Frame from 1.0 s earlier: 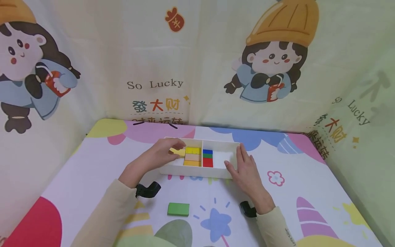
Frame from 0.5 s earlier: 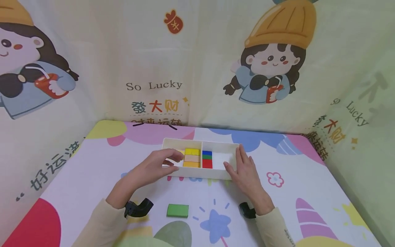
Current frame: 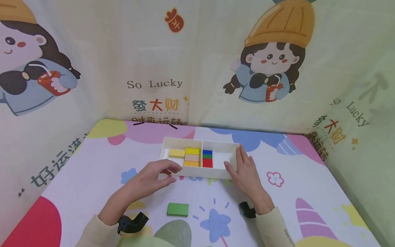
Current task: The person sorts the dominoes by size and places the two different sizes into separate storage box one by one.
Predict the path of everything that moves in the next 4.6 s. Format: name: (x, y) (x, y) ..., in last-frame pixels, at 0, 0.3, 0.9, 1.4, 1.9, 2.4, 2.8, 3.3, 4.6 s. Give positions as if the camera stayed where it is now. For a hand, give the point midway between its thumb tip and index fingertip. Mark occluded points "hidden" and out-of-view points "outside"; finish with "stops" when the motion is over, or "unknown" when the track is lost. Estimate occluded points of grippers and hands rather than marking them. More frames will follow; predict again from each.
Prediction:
large green domino: (178, 209) (178, 209) (178, 209) (178, 207) (179, 209) (180, 208) (179, 203) (177, 196) (176, 156)
left hand: (177, 178) (177, 187) (177, 209) (179, 213) (182, 214) (183, 212) unknown

